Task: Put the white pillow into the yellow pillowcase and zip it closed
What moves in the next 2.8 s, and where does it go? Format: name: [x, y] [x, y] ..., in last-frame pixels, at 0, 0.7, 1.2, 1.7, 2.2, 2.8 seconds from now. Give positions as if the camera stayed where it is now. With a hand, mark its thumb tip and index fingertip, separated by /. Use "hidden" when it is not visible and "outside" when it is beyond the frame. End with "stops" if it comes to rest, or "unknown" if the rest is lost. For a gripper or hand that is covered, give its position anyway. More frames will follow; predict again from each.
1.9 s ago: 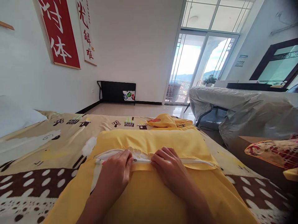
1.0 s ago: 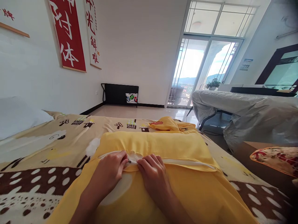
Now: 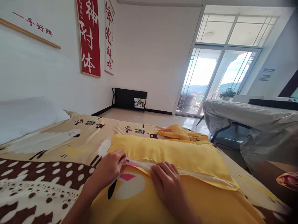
left hand: [124, 159]/[122, 166] [122, 157]/[124, 164] [110, 157]/[108, 164] [104, 158]/[101, 163] [102, 157]/[100, 163] [116, 163]/[119, 165]
right hand: [156, 171]/[152, 173] [130, 164]/[127, 166] [130, 165]/[128, 171] [131, 166]/[128, 173] [130, 167]/[128, 173] [128, 167]/[128, 170]

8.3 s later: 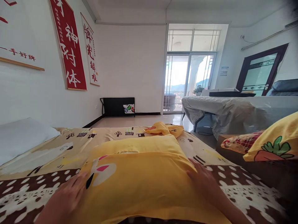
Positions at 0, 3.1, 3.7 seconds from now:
right hand: [187, 171]/[185, 159] [166, 138]/[165, 135] [167, 158]/[165, 149]

